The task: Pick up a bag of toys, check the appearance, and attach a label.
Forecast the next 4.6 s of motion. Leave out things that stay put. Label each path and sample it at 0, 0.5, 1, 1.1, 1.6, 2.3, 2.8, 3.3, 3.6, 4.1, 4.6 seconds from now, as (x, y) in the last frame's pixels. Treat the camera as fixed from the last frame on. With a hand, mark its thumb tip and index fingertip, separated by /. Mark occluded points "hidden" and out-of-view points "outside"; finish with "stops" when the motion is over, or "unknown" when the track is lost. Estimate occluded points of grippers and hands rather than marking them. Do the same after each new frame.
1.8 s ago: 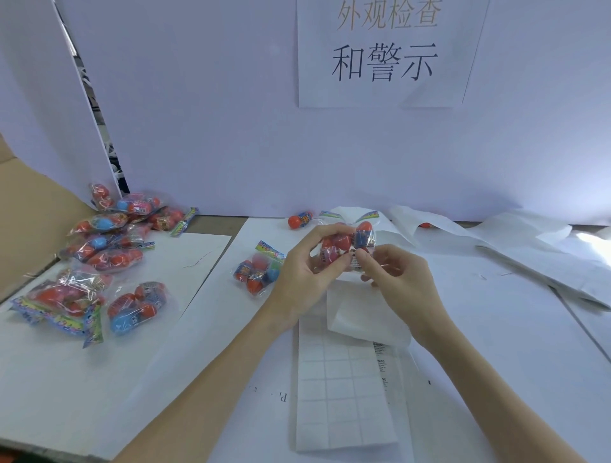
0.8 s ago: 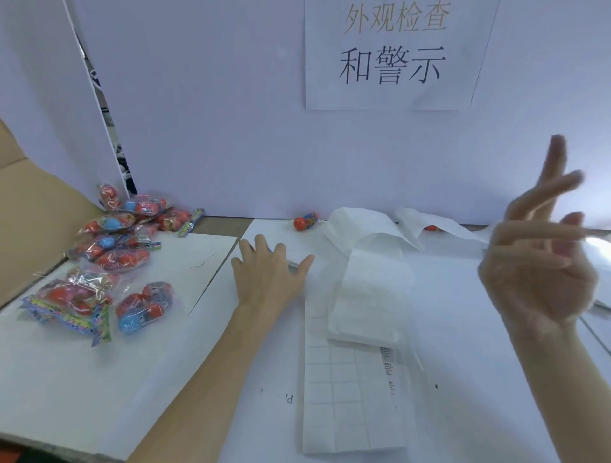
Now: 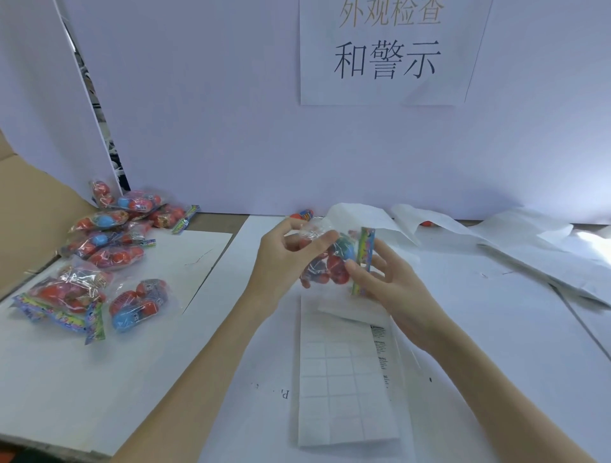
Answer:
bag of toy eggs: (333, 259) (347, 268) (360, 263) (363, 270) (344, 251) (341, 259) (333, 263) (355, 259) (346, 272) (326, 262) (348, 271)
left hand: (333, 230)/(316, 231) (323, 237)/(329, 242) (318, 243)/(325, 254) (334, 240)/(340, 250) (317, 233)/(320, 242) (319, 225)/(318, 223) (328, 229)/(327, 229) (327, 227)/(334, 226) (331, 237)/(330, 247) (301, 224)/(304, 238) (312, 228)/(320, 234)
right hand: (346, 261)/(342, 236) (374, 244)/(357, 250) (364, 250)/(360, 249) (367, 245)/(356, 248) (364, 251)/(358, 251) (368, 240)/(353, 244) (370, 246)/(366, 258) (357, 253)/(349, 253) (374, 240)/(350, 256) (353, 253)/(339, 258) (360, 249)/(347, 249)

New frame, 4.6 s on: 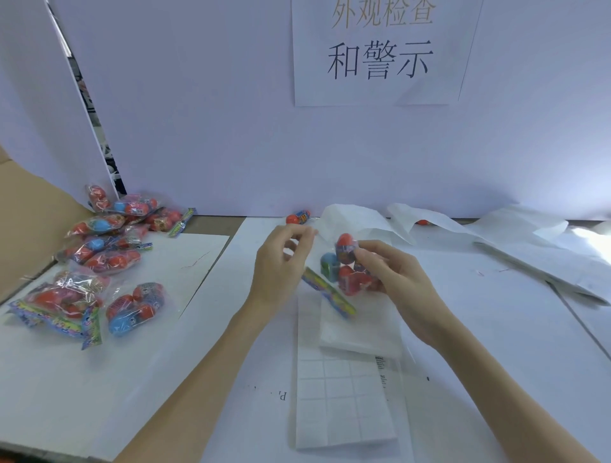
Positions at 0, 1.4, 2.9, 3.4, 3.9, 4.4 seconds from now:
bag of toy eggs: (344, 271) (316, 257) (306, 227) (324, 239) (323, 239) (319, 238)
white label backing strip: (361, 327) (347, 301) (357, 280) (352, 283) (349, 286) (351, 279)
small warning sticker: hidden hidden hidden hidden (370, 275) (368, 251)
left hand: (308, 229)/(316, 235) (329, 238)/(323, 222) (317, 246)/(332, 243) (336, 256)/(342, 272) (331, 258)/(336, 270) (328, 257)/(333, 270)
right hand: (355, 249)/(342, 250) (340, 283)/(344, 268) (360, 271)/(357, 262) (359, 269)/(351, 263) (352, 274)/(355, 272) (370, 249)/(374, 250)

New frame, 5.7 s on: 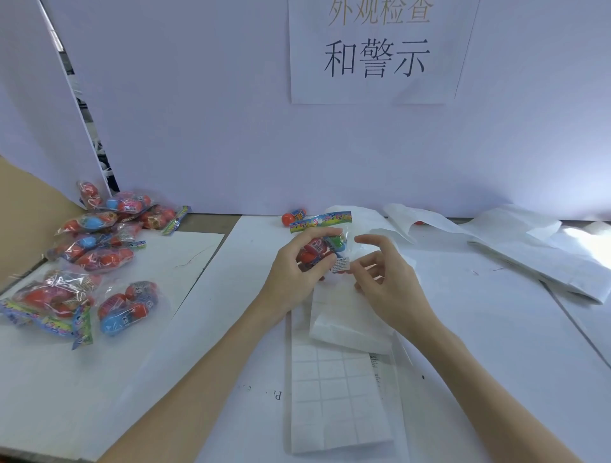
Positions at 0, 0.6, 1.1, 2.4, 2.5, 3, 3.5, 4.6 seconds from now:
bag of toy eggs: (127, 306) (127, 306) (127, 306) (244, 237) (247, 243) (307, 252) (335, 264) (354, 245)
left hand: (332, 256)/(339, 231) (336, 250)/(337, 218) (334, 244)/(338, 213) (278, 262)/(265, 240) (275, 264)/(257, 245) (331, 263)/(312, 248) (305, 233)/(317, 238) (275, 213)/(282, 226)
right hand: (354, 264)/(355, 242) (351, 251)/(346, 271) (350, 252)/(353, 277) (345, 266)/(325, 269) (344, 268)/(325, 271) (340, 272)/(355, 217) (364, 244)/(374, 283) (386, 228)/(371, 244)

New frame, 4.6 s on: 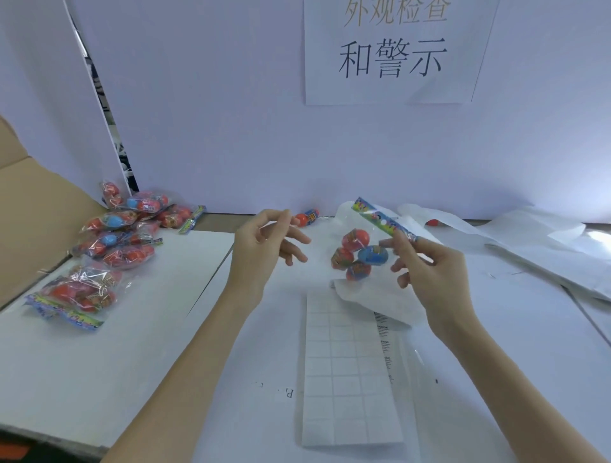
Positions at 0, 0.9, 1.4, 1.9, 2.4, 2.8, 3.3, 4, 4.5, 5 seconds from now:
bag of toy eggs: (368, 246) (330, 276) (324, 272) (333, 289) (337, 282) (326, 269) (313, 252) (323, 254) (331, 255) (332, 256)
white label backing strip: (380, 294) (380, 294) (380, 294) (380, 294) (380, 294) (380, 294) (362, 282) (354, 268) (353, 272) (352, 273)
small warning sticker: hidden hidden hidden hidden hidden hidden hidden (374, 255) (366, 263) (365, 265)
left hand: (289, 213)/(295, 226) (320, 237)/(318, 251) (305, 225)/(302, 244) (333, 242)/(339, 250) (338, 243)/(331, 251) (327, 236)/(311, 222) (318, 245)/(329, 239) (338, 259)/(337, 261) (338, 257)/(340, 264) (338, 257)/(341, 266)
right hand: (400, 229)/(384, 245) (359, 256)/(351, 284) (353, 258)/(338, 267) (352, 252)/(341, 258) (367, 253)/(352, 263) (375, 246)/(354, 260) (362, 289)/(367, 277) (370, 257)/(365, 253) (366, 261)/(360, 260) (361, 263)/(362, 249)

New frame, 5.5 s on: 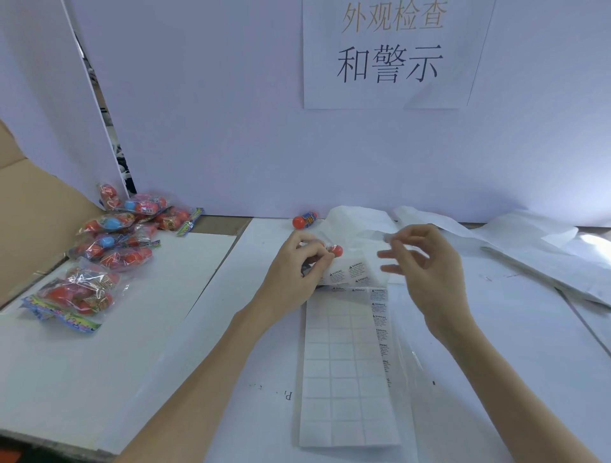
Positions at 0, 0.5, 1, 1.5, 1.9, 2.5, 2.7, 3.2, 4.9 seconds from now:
bag of toy eggs: (321, 254) (318, 251) (320, 265) (317, 242) (305, 241) (316, 236) (319, 238) (331, 242) hidden
white label backing strip: (353, 271) (365, 308) stops
small warning sticker: (390, 238) (384, 232) (345, 271) (367, 246) (363, 251) (355, 256) (346, 262) (344, 264) hidden
left hand: (329, 254)/(328, 264) (318, 239)/(313, 228) (309, 219)/(312, 228) (323, 231)/(302, 217) (311, 224)/(306, 226) (324, 244)/(324, 217) (338, 255)/(332, 221) (344, 257)/(343, 225) (193, 248)/(166, 238)
right hand: (394, 240)/(397, 241) (391, 237)/(389, 223) (353, 270)/(353, 271) (367, 250)/(356, 249) (360, 254)/(355, 258) (362, 256)/(359, 260) (354, 262)/(351, 266) (353, 263)/(348, 268) (405, 243)/(386, 215)

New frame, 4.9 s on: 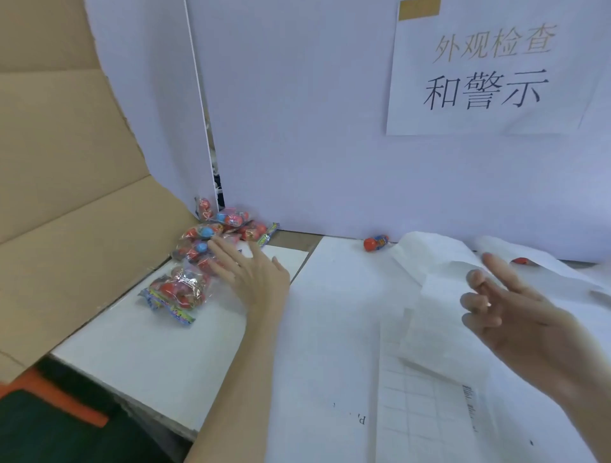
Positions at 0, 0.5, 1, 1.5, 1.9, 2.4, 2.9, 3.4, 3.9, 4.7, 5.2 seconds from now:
bag of red toy eggs: hidden (284, 256) (446, 289) (463, 302) (480, 298) (470, 289) (473, 310) (463, 306) (455, 301) (459, 317) (481, 303)
left hand: (272, 260)/(250, 249) (287, 259)/(273, 244) (432, 305)/(434, 271) (409, 279)/(410, 279) (413, 266)/(408, 277) (396, 268)/(397, 272) (406, 261)/(407, 283) (406, 260)/(416, 274) (386, 257)/(391, 268) (409, 264)/(404, 286) (408, 264)/(411, 286)
right hand: (506, 280)/(481, 248) (457, 298)/(431, 283) (486, 260)/(446, 270) (456, 277)/(442, 284) (476, 268)/(450, 271) (447, 281)/(440, 279) (465, 273)/(438, 292) (442, 281)/(437, 303) (442, 283)/(418, 282) (451, 286)/(423, 306) (472, 269)/(465, 315)

